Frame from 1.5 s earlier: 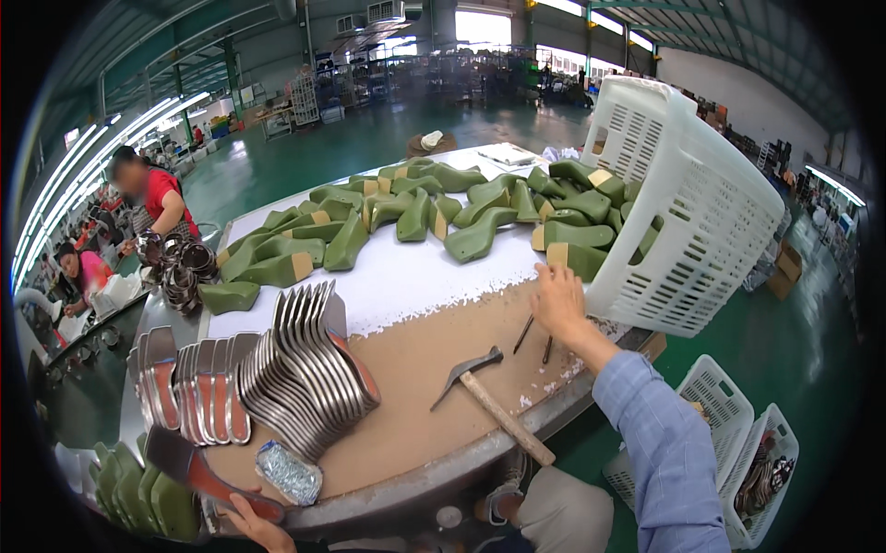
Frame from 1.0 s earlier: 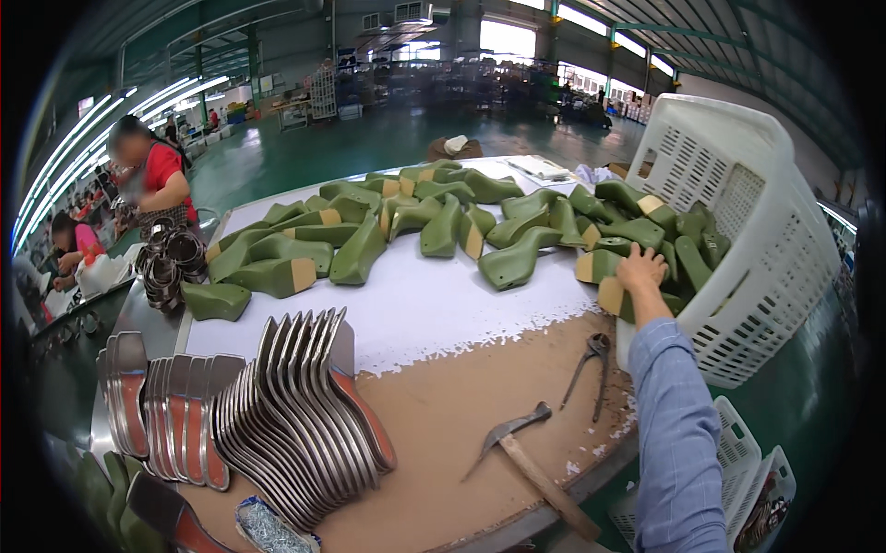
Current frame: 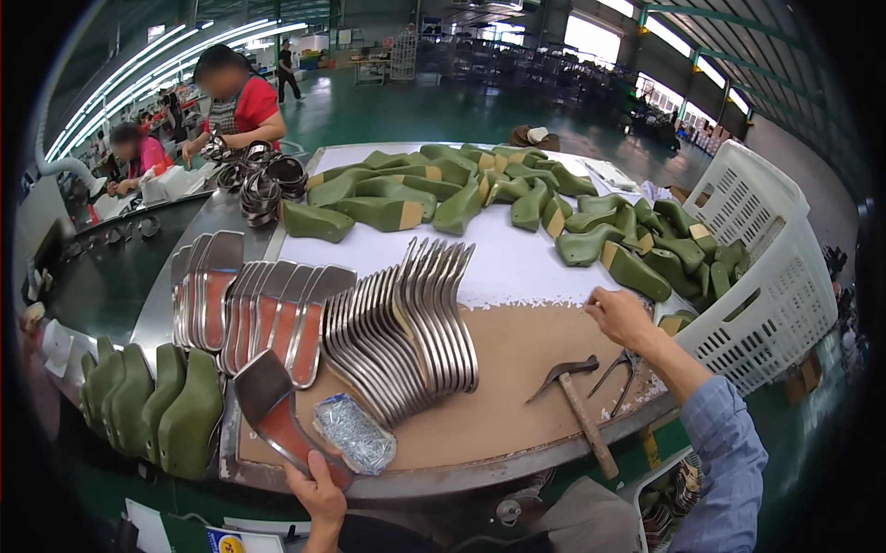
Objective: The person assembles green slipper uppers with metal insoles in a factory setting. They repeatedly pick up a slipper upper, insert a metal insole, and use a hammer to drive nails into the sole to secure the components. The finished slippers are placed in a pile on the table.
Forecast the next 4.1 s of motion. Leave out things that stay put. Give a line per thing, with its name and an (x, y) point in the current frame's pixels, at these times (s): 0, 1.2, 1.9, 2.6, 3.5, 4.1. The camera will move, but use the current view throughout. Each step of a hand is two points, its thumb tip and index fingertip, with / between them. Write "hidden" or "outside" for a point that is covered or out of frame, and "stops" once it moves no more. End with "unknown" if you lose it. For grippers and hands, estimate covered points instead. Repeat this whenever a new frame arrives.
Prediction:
silver-edged insole: (284, 419) (249, 488) (294, 477) (291, 472) (273, 461) (311, 466)
green shoe last: (458, 207) (447, 214) (466, 207) (466, 207) (495, 223) (637, 341)
green shoe last: (401, 194) (401, 194) (424, 227) (500, 278) stops
green shoe last: (377, 212) (377, 212) (386, 240) (403, 288) (403, 288) hidden
green shoe last: (339, 187) (339, 187) (339, 187) (371, 223) (402, 236) (402, 236)
green shoe last: (332, 174) (332, 174) (332, 174) (376, 178) (403, 205) (403, 205)
left hand: (312, 455)/(310, 443) (306, 494)/(274, 488) (318, 469)/(298, 473) (318, 470)/(298, 472) (299, 471)/(271, 467) (345, 495)/(302, 459)
right hand: (589, 310)/(592, 305) (443, 208)/(450, 195) (385, 202)/(393, 204) (369, 216)/(374, 211) (487, 259)/(495, 244) (697, 393)/(654, 367)

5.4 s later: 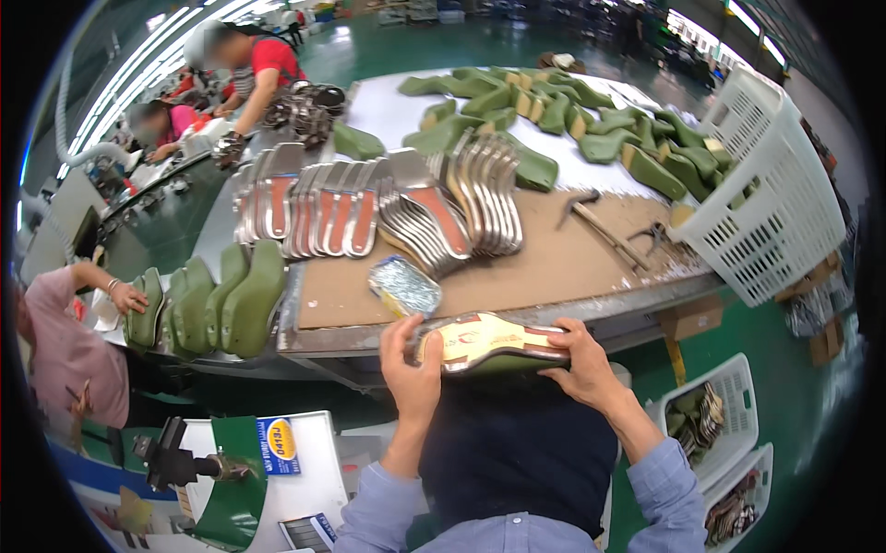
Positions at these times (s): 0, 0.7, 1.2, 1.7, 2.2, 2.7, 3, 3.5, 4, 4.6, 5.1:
wooden-handled hammer: (598, 228) (598, 228) (598, 228) (601, 221) (648, 299) (654, 319) (670, 314) (669, 313) (683, 309) (793, 285) (702, 329)
silver-edged insole: (491, 340) (492, 345) (516, 343) (497, 336) (481, 361) (471, 366) (470, 365) (522, 349) (527, 351) (532, 351) (535, 350)
green shoe last: (496, 362) (502, 368) (536, 360) (561, 349) (561, 358) (559, 364) (559, 366) (555, 368) (556, 369) (541, 367) (544, 365)
left hand: (425, 333)/(413, 315) (390, 272)/(388, 265) (526, 334)/(532, 310) (552, 334)/(551, 329) (553, 340)/(549, 337) (557, 341)/(554, 336) (559, 342)/(553, 336) (535, 369)/(522, 330) (541, 371)/(527, 336) (548, 367)/(527, 335) (549, 369)/(527, 336)
right hand: (541, 374)/(556, 338) (549, 379)/(559, 342) (553, 370)/(556, 334) (619, 248)/(614, 225) (658, 350)/(661, 318) (663, 368)/(673, 328) (670, 373)/(680, 331) (672, 379)/(678, 341) (684, 373)/(695, 334) (712, 376)/(717, 334) (667, 390)/(689, 355)

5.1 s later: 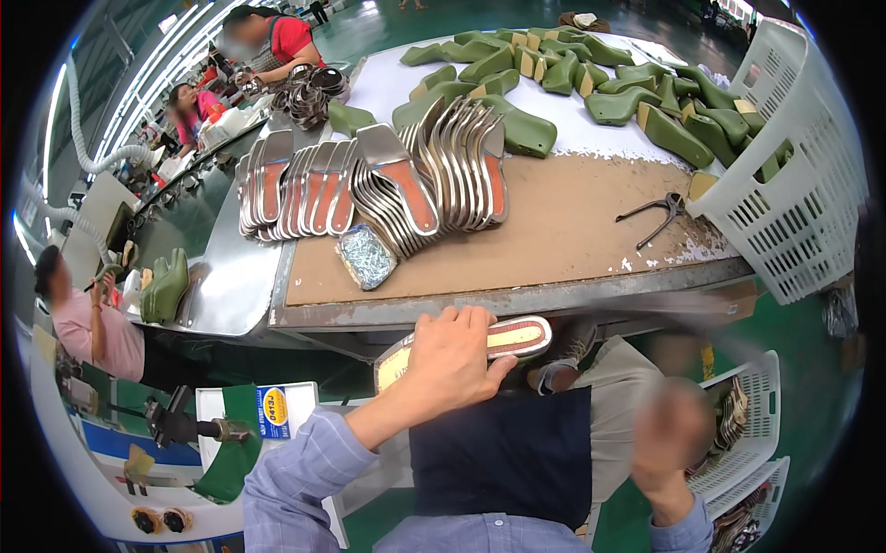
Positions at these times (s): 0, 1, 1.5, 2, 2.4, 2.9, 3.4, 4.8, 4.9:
wooden-handled hammer: (678, 346) (578, 226) (586, 226) (574, 220) (563, 211) (567, 227) stops
silver-edged insole: (399, 180) (399, 180) (399, 180) (399, 180) (364, 152) (342, 289) (468, 260) (464, 209) (446, 253)
green shoe last: (501, 357) (226, 278) (214, 261) (197, 281) stops
green shoe last: (522, 129) (522, 129) (522, 129) (522, 129) (522, 129) (500, 123) (489, 182) (451, 269) (437, 295)
left hand: (507, 361)/(485, 322) (257, 299)/(237, 300) (229, 275)/(216, 269) (352, 215)/(336, 196) (375, 186)/(333, 164) (359, 321)/(361, 305) (428, 261)/(462, 243) (395, 305)/(426, 200) (343, 312)/(389, 225)
right hand: (641, 408)/(672, 369) (605, 271)/(599, 251) (613, 277)/(607, 261) (581, 270)/(578, 257) (570, 259)/(574, 234) (520, 163)/(535, 123) (544, 270)/(542, 229) (516, 351)/(544, 280) (517, 356)/(522, 287)

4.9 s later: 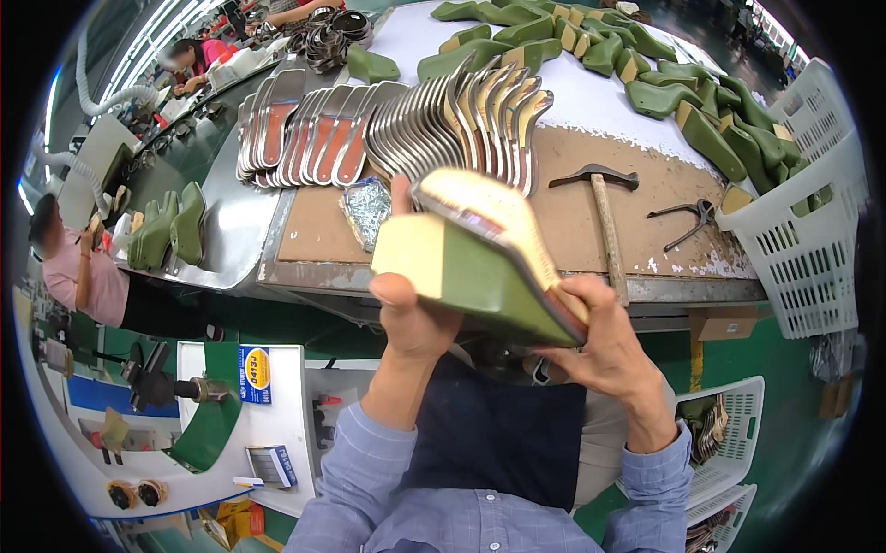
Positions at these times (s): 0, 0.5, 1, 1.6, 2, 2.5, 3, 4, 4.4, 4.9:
wooden-handled hammer: (606, 221) (606, 221) (606, 221) (606, 221) (606, 221) (606, 221) (638, 209) (685, 355) (671, 352) (650, 364)
silver-edged insole: (501, 228) (449, 308) (446, 322) (452, 336) (449, 316) (467, 321) (459, 314) (438, 314) (439, 310) (513, 335)
green shoe last: (478, 276) (491, 295) (487, 299) (469, 308) (473, 295) (484, 305) (537, 355) (539, 363) (554, 369) (551, 371)
left hand: (358, 288)/(419, 180) (379, 298)/(390, 238) (380, 312)/(384, 264) (389, 323)/(394, 291) (380, 213)/(371, 201) (371, 190)/(364, 192) (537, 315)/(542, 308) (543, 334)/(541, 327) (538, 350)/(541, 311) (505, 365)/(526, 316)
right hand: (540, 351)/(565, 278) (551, 351)/(530, 292) (549, 360)/(531, 304) (547, 353)/(527, 308) (531, 352)/(525, 304) (550, 316)/(569, 269) (638, 248)/(645, 209) (670, 432)/(692, 388) (666, 421)/(684, 380) (650, 435)/(675, 393)

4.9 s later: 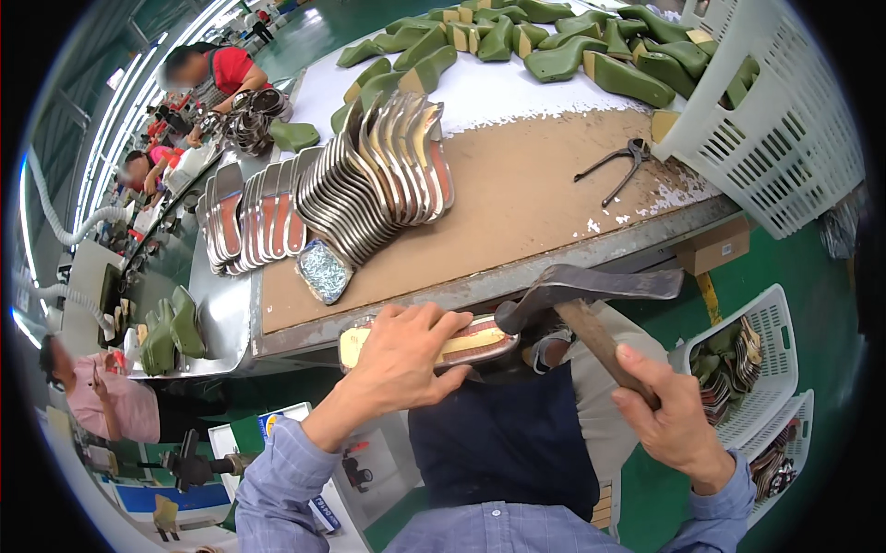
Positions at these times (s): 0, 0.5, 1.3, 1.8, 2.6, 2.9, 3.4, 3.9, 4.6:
wooden-handled hammer: (592, 329) (649, 273) (550, 259) (549, 197) (547, 192) (519, 185) (527, 200) stops
silver-edged insole: (228, 212) (228, 212) (228, 212) (228, 212) (228, 212) (222, 205) (224, 205) (209, 256) (249, 276)
green shoe last: (485, 366) (474, 368) (468, 363) (202, 316) (179, 305) (183, 322) stops
left hand: (461, 370)/(464, 320) (464, 370)/(461, 322) (465, 367)/(465, 318) (200, 330)/(191, 326) (196, 307)/(174, 307) (250, 239)/(231, 230) (232, 238)/(215, 229) (234, 281)/(245, 281) (273, 329)/(276, 327)
right hand: (623, 400)/(630, 351) (654, 373)/(677, 316) (593, 313)/(574, 268) (585, 241)/(568, 218) (571, 241)/(558, 223) (544, 244)/(535, 214) (657, 148)/(656, 123) (656, 140)/(657, 127) (648, 67)/(652, 45)

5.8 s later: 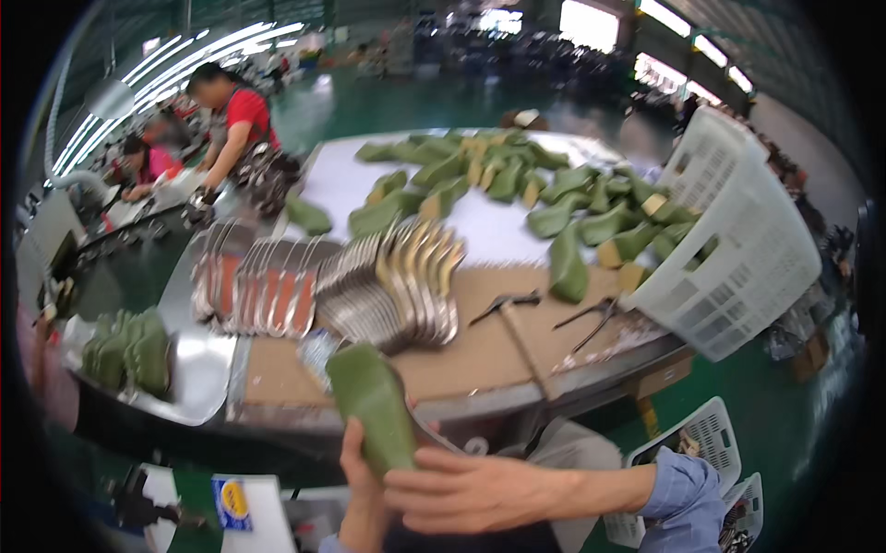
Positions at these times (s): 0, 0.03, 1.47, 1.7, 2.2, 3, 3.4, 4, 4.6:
wooden-handled hammer: (521, 336) (521, 336) (521, 336) (521, 336) (521, 336) (586, 390) (571, 410) (580, 421) (676, 389)
silver-edged insole: (401, 408) (404, 422) (410, 433) (409, 436) (411, 438) (412, 435) (412, 436) (474, 436) (469, 438)
green shoe last: (374, 408) (370, 411) (418, 465) (418, 469) (492, 455) (502, 452) (505, 457) (516, 457) (502, 458)
left hand: (345, 416)/(396, 393) (345, 423)/(392, 400) (331, 355)/(325, 353) (335, 344)/(336, 339) (478, 430)/(476, 425) (484, 432)/(482, 429) (483, 440)/(475, 417) (468, 455)/(457, 420) (471, 454)/(456, 419)
right hand: (444, 510)/(414, 493) (445, 515)/(412, 497) (474, 459)/(477, 427) (476, 460)/(479, 429) (509, 408)/(514, 384) (603, 447)/(608, 410) (593, 464)/(597, 425) (593, 476)/(605, 436) (626, 468)/(652, 422)

